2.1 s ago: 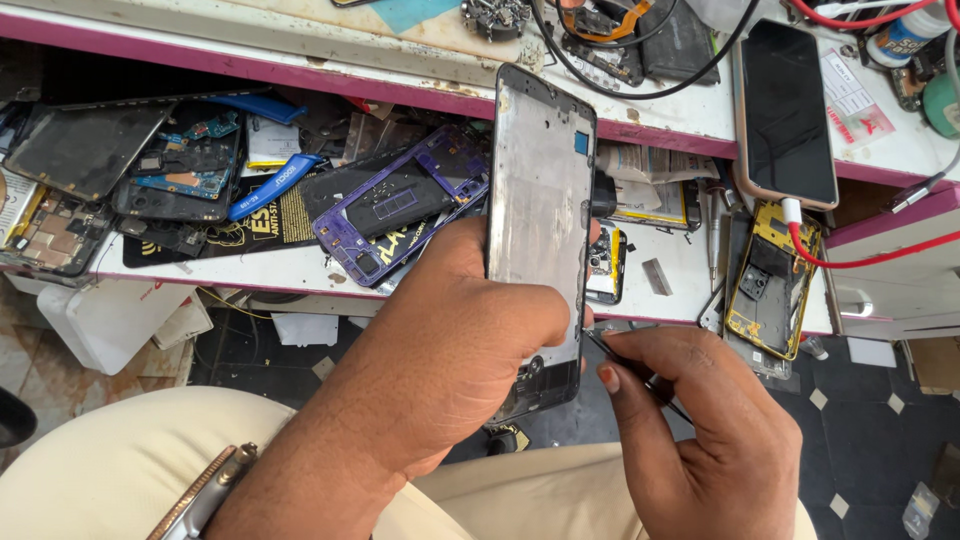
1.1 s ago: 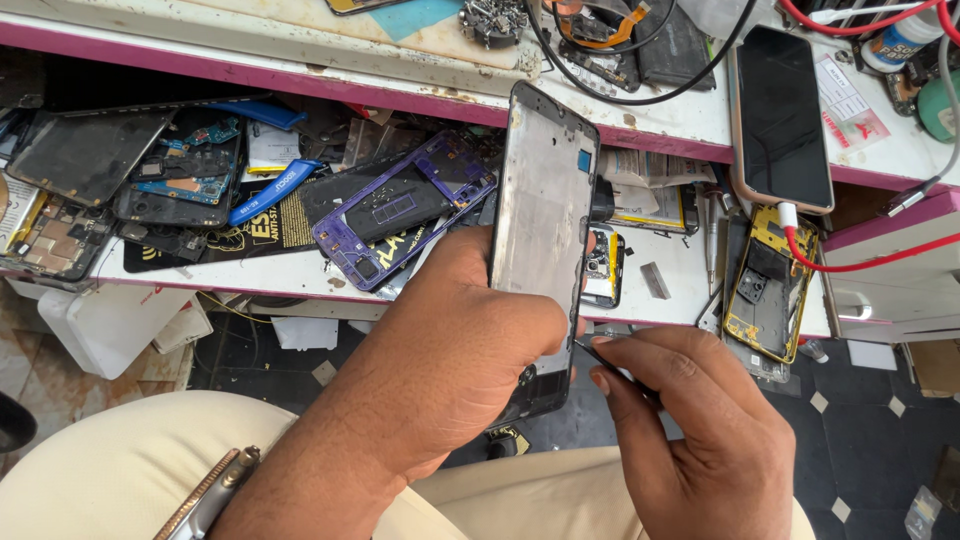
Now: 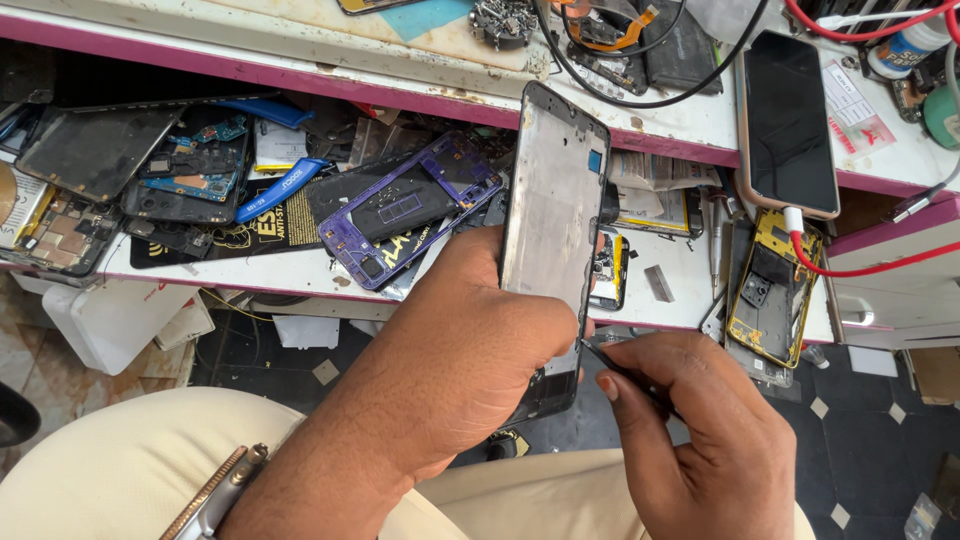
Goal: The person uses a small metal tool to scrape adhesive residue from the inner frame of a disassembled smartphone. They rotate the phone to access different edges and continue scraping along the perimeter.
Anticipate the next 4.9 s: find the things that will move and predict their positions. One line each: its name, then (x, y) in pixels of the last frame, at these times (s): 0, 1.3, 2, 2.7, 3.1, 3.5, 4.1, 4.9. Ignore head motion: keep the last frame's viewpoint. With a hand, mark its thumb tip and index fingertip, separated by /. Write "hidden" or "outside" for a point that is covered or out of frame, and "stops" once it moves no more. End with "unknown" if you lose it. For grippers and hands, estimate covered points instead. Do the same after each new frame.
silver and black smartphone frame: (547, 252) (553, 261) (552, 264) (553, 265) (556, 270) stops
left hand: (569, 324)/(620, 282) (570, 335)/(626, 294) (561, 334)/(614, 291) (566, 344)/(625, 293) (565, 347)/(620, 301) stops
right hand: (612, 378)/(620, 358) (640, 376)/(619, 343) (628, 372)/(616, 349) (625, 369)/(616, 348) (620, 379)/(623, 354) (627, 379)/(622, 356) (633, 375)/(625, 364) (634, 376)/(625, 365)

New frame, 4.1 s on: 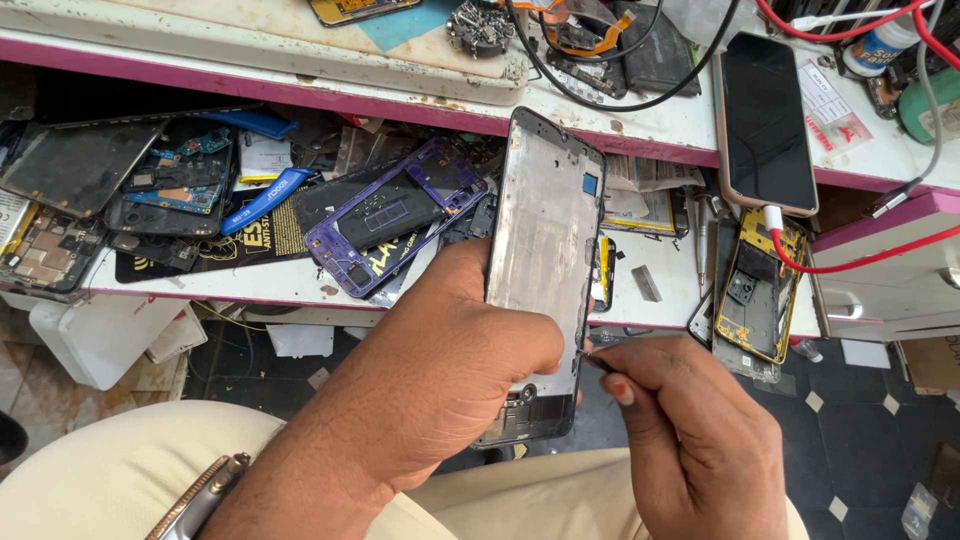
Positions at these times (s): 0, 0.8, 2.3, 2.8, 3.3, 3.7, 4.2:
left hand: (547, 350)/(599, 304) (553, 350)/(602, 305) (551, 360)/(599, 324) (551, 361)/(585, 316) (549, 369)/(602, 325) (555, 363)/(582, 312) (550, 364)/(598, 324)

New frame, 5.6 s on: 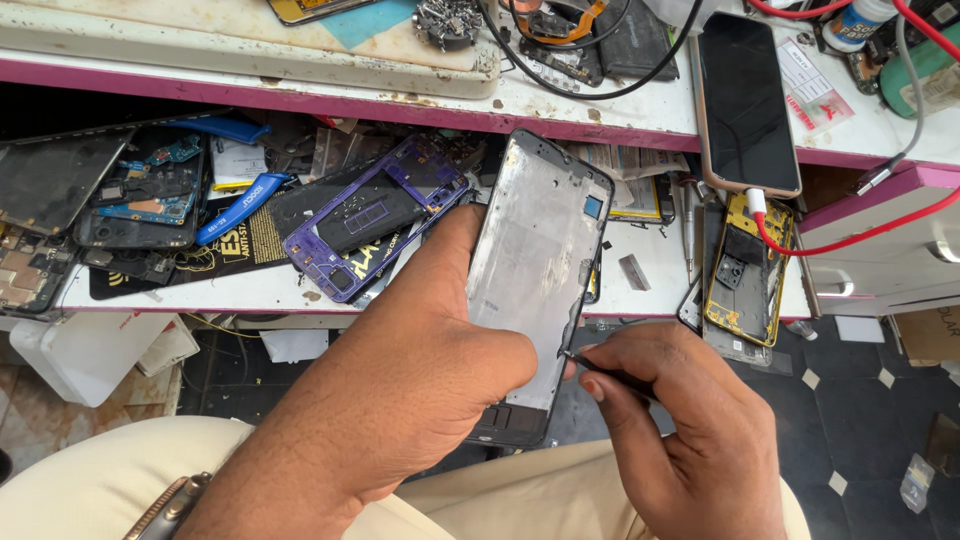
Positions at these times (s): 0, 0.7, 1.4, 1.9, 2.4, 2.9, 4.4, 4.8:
left hand: (525, 359)/(542, 252) (523, 357)/(542, 237) (527, 357)/(549, 234) (522, 360)/(546, 242) (528, 341)/(550, 237) (529, 348)/(551, 244) (529, 352)/(557, 244) (533, 353)/(561, 243)

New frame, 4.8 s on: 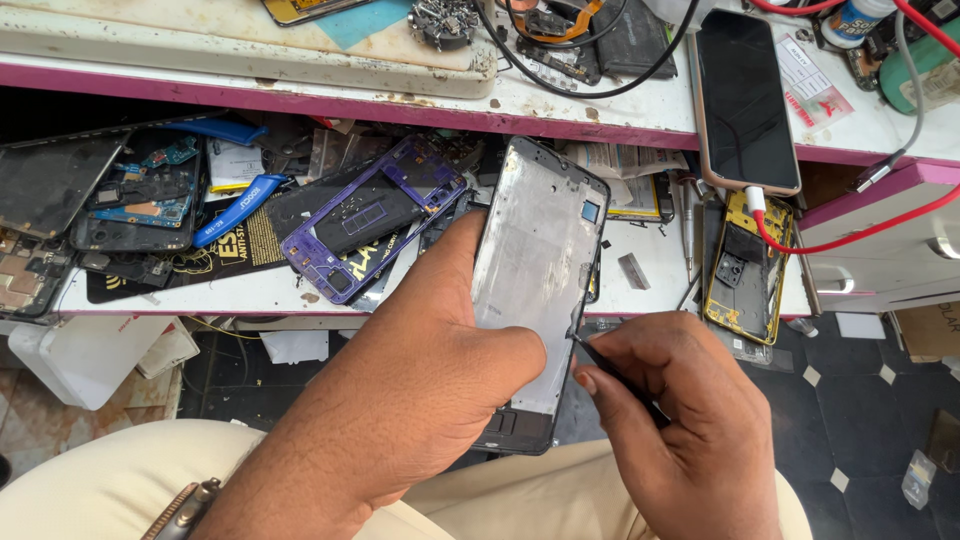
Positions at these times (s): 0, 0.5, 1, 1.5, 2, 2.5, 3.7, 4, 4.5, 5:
silver and black smartphone frame: (533, 294) (533, 296) (532, 295) (531, 298) (530, 302) (532, 304) (534, 313) stops
left hand: (532, 351)/(560, 240) (532, 351)/(562, 240) (534, 351)/(564, 233) (530, 355)/(552, 231) (535, 358)/(556, 241) (535, 361)/(560, 244) (531, 367)/(552, 259) (530, 366)/(546, 263) (530, 367)/(549, 261) (530, 368)/(547, 269)
right hand: (590, 368)/(605, 346) (590, 371)/(606, 342) (592, 372)/(612, 327) (606, 365)/(602, 336) (611, 359)/(602, 353) (611, 363)/(608, 346) (608, 357)/(612, 346) (607, 370)/(614, 341) (614, 358)/(608, 349) (605, 366)/(615, 349)

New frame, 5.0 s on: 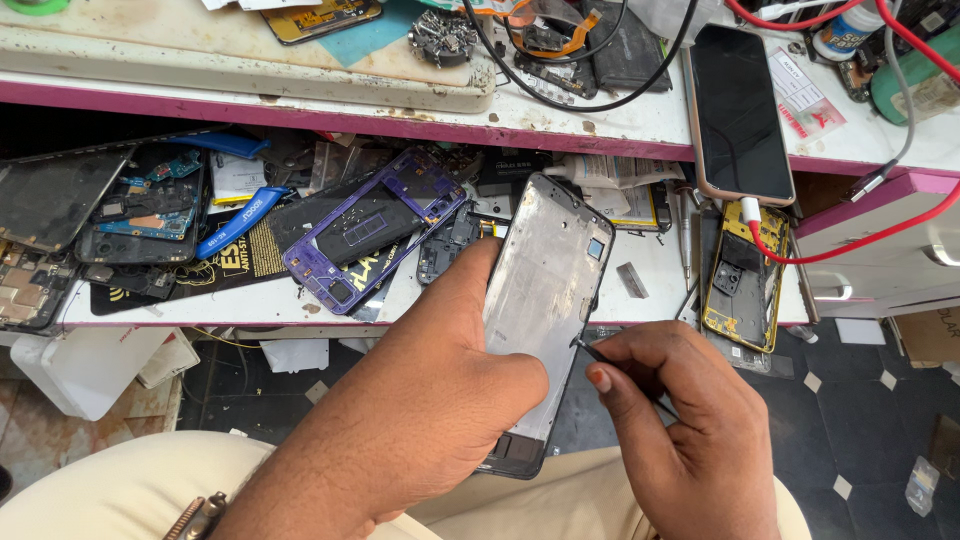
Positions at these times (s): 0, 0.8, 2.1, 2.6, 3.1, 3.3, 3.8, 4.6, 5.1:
left hand: (528, 376)/(544, 278) (529, 375)/(542, 267) (531, 378)/(551, 277) (530, 375)/(549, 270) (531, 380)/(548, 277) (533, 381)/(552, 280) (534, 377)/(552, 280) (532, 381)/(543, 289) (534, 384)/(558, 293)
right hand: (601, 372)/(611, 356) (606, 363)/(600, 351) (605, 360)/(595, 347) (608, 359)/(610, 346) (603, 368)/(617, 351) (607, 361)/(616, 345) (618, 359)/(611, 341) (597, 372)/(613, 343) (617, 359)/(613, 345)

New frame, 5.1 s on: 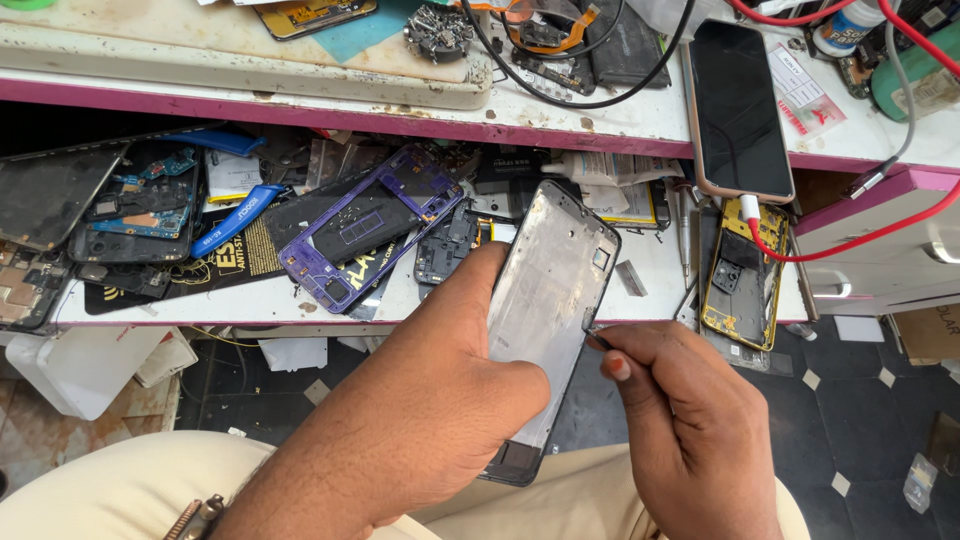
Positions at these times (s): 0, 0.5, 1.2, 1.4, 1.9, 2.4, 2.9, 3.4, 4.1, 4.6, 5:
thin black metal scraping tool: (630, 364) (637, 369) (639, 373) (636, 366) (631, 368) (629, 373) (623, 375) (606, 379) (620, 370) (617, 366) (620, 377)
left hand: (532, 381)/(557, 289) (532, 382)/(557, 291) (526, 388)/(550, 296) (532, 381)/(555, 286) (530, 380)/(548, 288) (566, 344)/(568, 300) (561, 342)/(549, 307) (556, 340)/(540, 301) (540, 363)/(563, 295) (532, 372)/(551, 300) (550, 347)/(546, 303)
right hand: (615, 355)/(611, 341) (609, 361)/(618, 345) (610, 363)/(623, 345) (613, 358)/(619, 337) (599, 367)/(609, 345) (592, 376)/(595, 347) (588, 375)/(596, 358) (590, 375)/(583, 364) (594, 367)/(604, 349) (600, 362)/(600, 344) (591, 373)/(599, 354)

